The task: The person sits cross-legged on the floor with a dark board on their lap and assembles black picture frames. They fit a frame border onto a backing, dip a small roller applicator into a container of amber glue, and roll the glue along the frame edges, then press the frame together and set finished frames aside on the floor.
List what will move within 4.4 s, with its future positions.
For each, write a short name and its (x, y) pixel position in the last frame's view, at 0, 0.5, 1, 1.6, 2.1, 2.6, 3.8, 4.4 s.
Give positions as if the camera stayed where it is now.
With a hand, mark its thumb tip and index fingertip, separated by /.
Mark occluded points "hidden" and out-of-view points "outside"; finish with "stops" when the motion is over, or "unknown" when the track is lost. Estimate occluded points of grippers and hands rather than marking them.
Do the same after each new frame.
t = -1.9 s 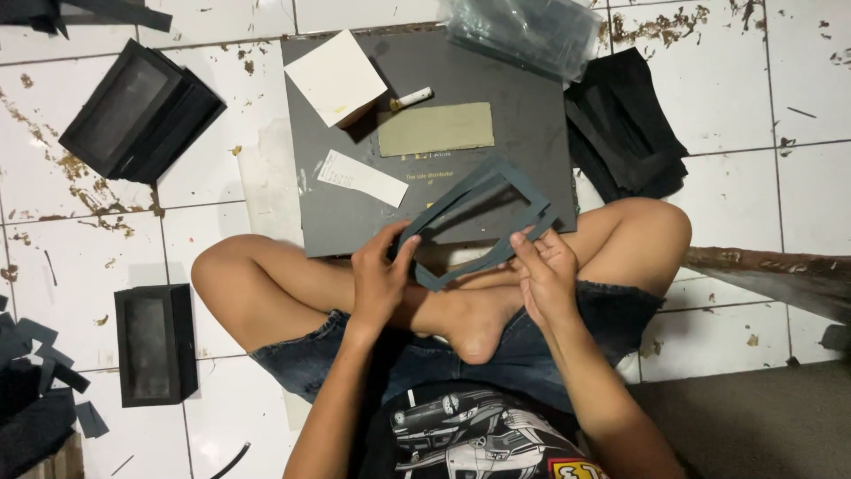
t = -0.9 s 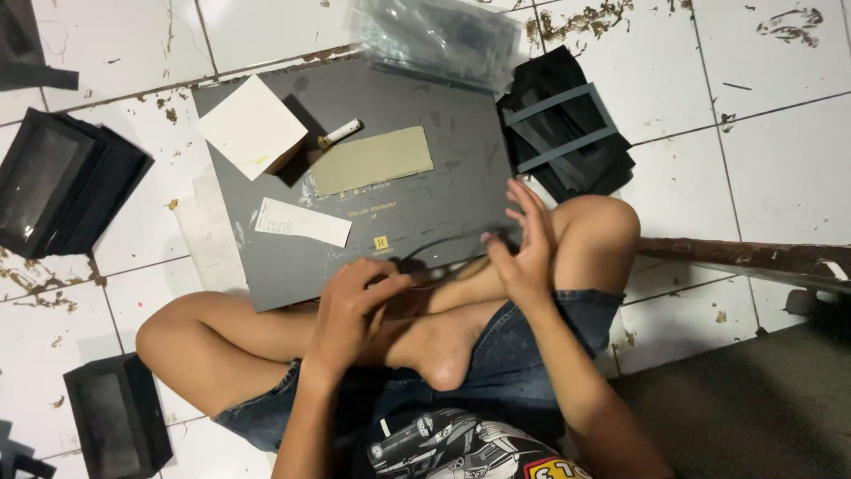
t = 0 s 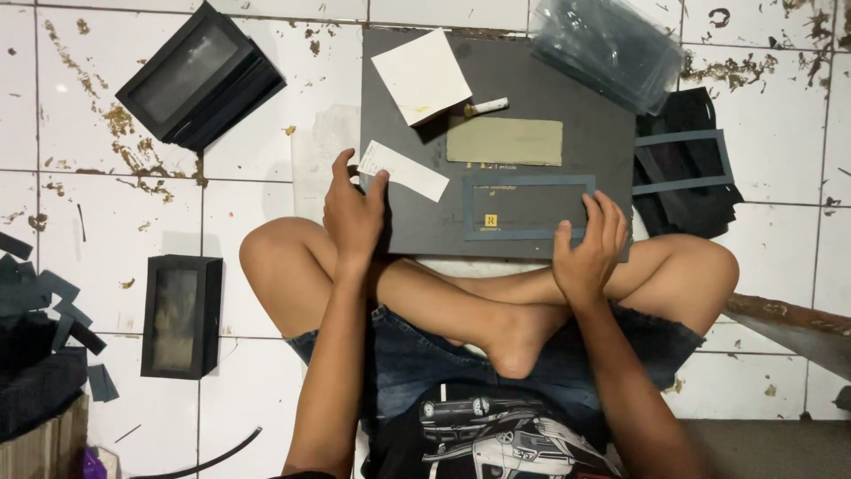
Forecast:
gray-blue card frame border: (529, 208) (534, 208) (531, 212) (501, 216) (502, 209) stops
white paper receipt: (404, 172) (349, 172) (336, 177) stops
white square card lid: (422, 77) (422, 77) (422, 77) (422, 77) (422, 77) (422, 77) (464, 67) (573, 24)
left hand: (384, 174)/(349, 151) (307, 158)/(309, 140) (308, 154)/(309, 135) (385, 178)/(387, 161) (451, 204)/(451, 180) (447, 205)/(446, 175) (434, 140)/(384, 85) (427, 125)/(375, 87)
right hand: (565, 222)/(581, 196) (561, 223)/(574, 200) (562, 224)/(574, 200) (530, 227)/(556, 200) (529, 232)/(553, 199) (526, 235)/(553, 205) (487, 78)/(480, 66) (623, 22)/(618, 10)

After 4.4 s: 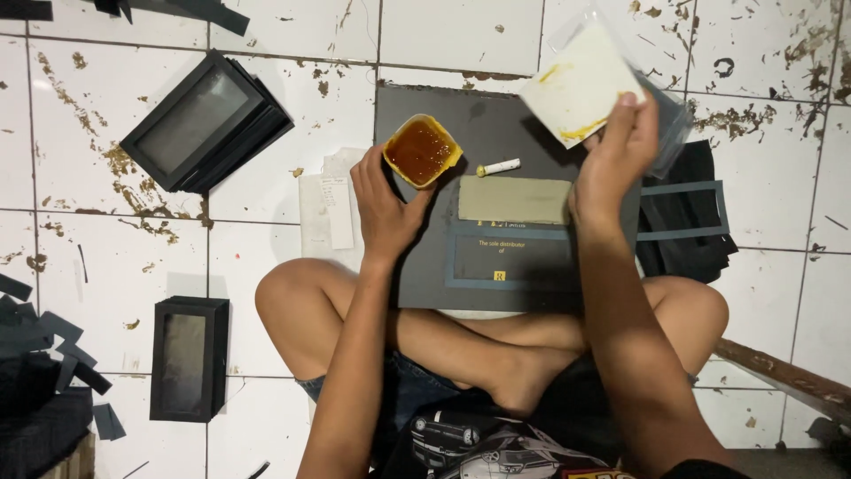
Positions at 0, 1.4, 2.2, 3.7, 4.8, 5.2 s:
white square card lid: (582, 85) (493, 123) stops
container of amber glue: (422, 152) (431, 159) (429, 152) (442, 147) stops
small white glue applicator: (499, 168) (509, 163) (448, 153) (592, 232) (527, 229) (538, 232)
left hand: (439, 179)/(389, 144) (437, 194)/(399, 150) (440, 191)/(397, 148) (459, 246)/(460, 225) stops
right hand: (637, 97)/(630, 82) (520, 167)/(510, 163) (438, 142)/(443, 140) (605, 233)/(604, 230) (531, 230)/(530, 226) (545, 231)/(542, 229)

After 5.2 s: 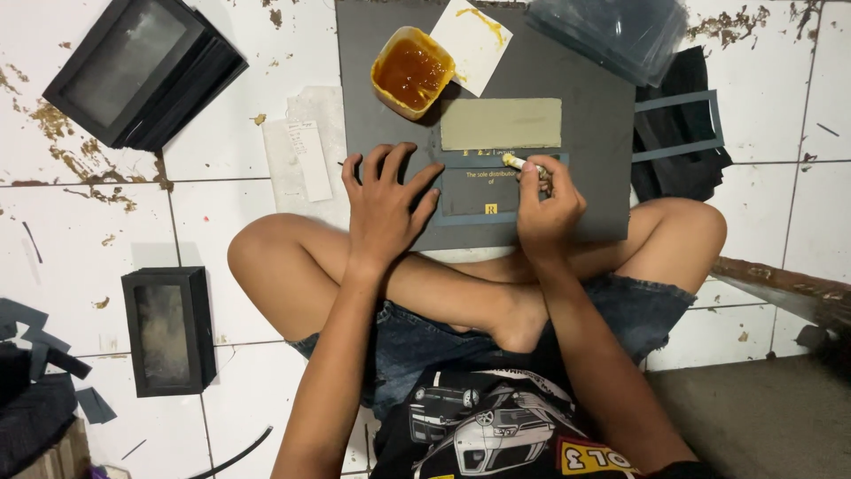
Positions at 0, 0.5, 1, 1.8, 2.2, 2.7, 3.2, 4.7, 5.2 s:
small white glue applicator: (523, 165) (495, 167) (473, 168) (449, 167) (437, 170) (455, 87) (430, 73) (444, 185) (449, 225)
left hand: (436, 185)/(441, 165) (435, 185)/(441, 165) (434, 187)/(432, 157) (433, 190)/(416, 148) (434, 190)/(413, 149) (428, 195)/(418, 173) (408, 182)/(406, 168) (426, 155)/(409, 150) (427, 156)/(410, 150)
right hand: (530, 162)/(526, 160) (497, 167)/(495, 164) (473, 167)/(473, 161) (449, 168)/(448, 162) (447, 168)/(442, 164) (467, 94)/(466, 77) (435, 64)/(437, 61) (444, 182)/(444, 182) (449, 223)/(447, 222)

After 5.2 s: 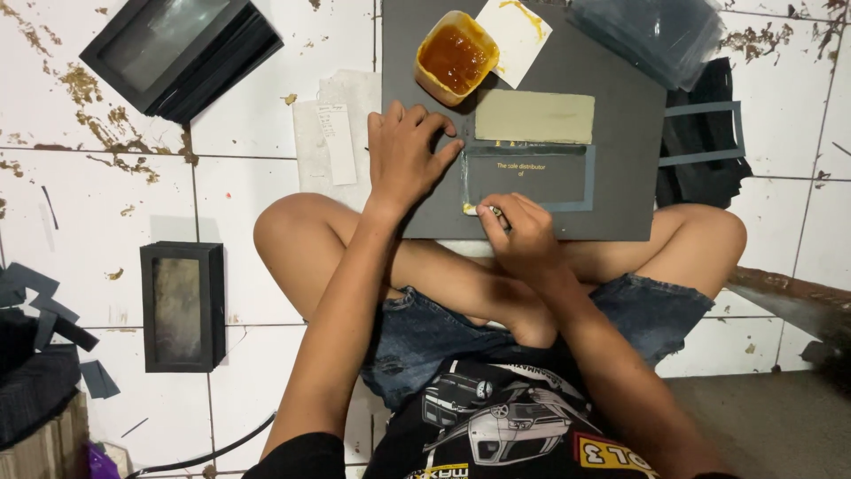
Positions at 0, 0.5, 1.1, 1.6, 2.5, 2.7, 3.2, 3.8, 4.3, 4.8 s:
small white glue applicator: (483, 210) (483, 157) (485, 201) (490, 217) (486, 189) (486, 179) (484, 221) (497, 79) (498, 58) (593, 145)
right hand: (482, 209)/(481, 207) (483, 160)/(480, 154) (481, 199)/(481, 199) (491, 215)/(488, 215) (484, 183)/(485, 183) (490, 178)/(486, 176) (477, 218)/(478, 216) (501, 80)/(501, 70) (502, 54)/(504, 48) (619, 140)/(610, 137)

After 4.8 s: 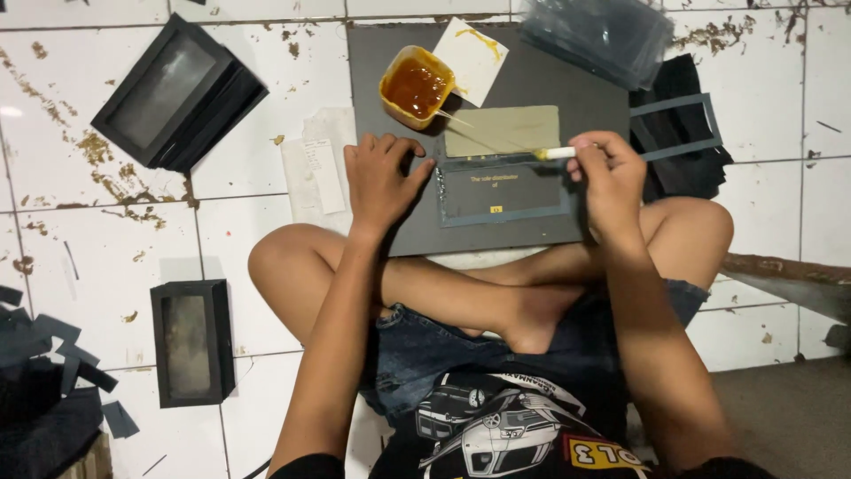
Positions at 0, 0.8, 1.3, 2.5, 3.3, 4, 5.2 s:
small white glue applicator: (558, 153) (588, 171) (581, 165) (579, 164) (579, 169) (583, 184) (573, 176)
left hand: (435, 163)/(418, 155) (563, 146)/(559, 135) (554, 157)/(555, 143) (553, 152)/(553, 139) stops
right hand: (583, 146)/(574, 143) (593, 168)/(593, 165) (583, 168)/(587, 161) (578, 167)/(581, 161) (579, 173)/(581, 169) (583, 184)/(585, 182) (572, 179)/(575, 175)

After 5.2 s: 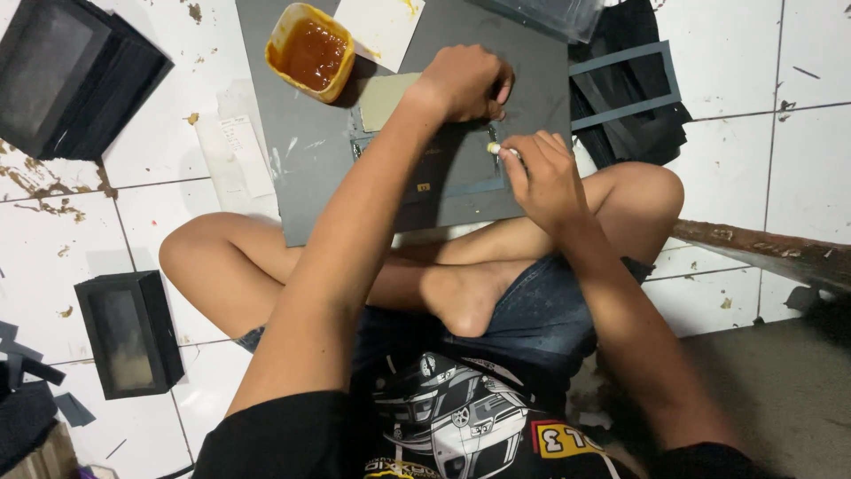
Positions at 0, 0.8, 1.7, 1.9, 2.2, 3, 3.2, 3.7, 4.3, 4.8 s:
small white glue applicator: (504, 150) (513, 180) (520, 200) (545, 196) (534, 160) (319, 36) (335, 77) (538, 167) (515, 179) (483, 185)
left hand: (492, 116)/(490, 100) (493, 114)/(491, 100) (493, 103)/(493, 96) (509, 76)/(505, 75) (366, 143)/(366, 142) (326, 161)/(324, 159) (327, 159)/(324, 157) (360, 186)/(351, 157) (376, 202)/(363, 158) (374, 202)/(362, 160)
right hand: (504, 154)/(506, 150) (514, 182)/(516, 178) (524, 198)/(524, 196) (561, 199)/(560, 190) (541, 169)/(548, 153) (309, 38)/(316, 31) (332, 80)/(334, 75) (550, 169)/(548, 164) (520, 182)/(520, 179) (484, 186)/(484, 183)

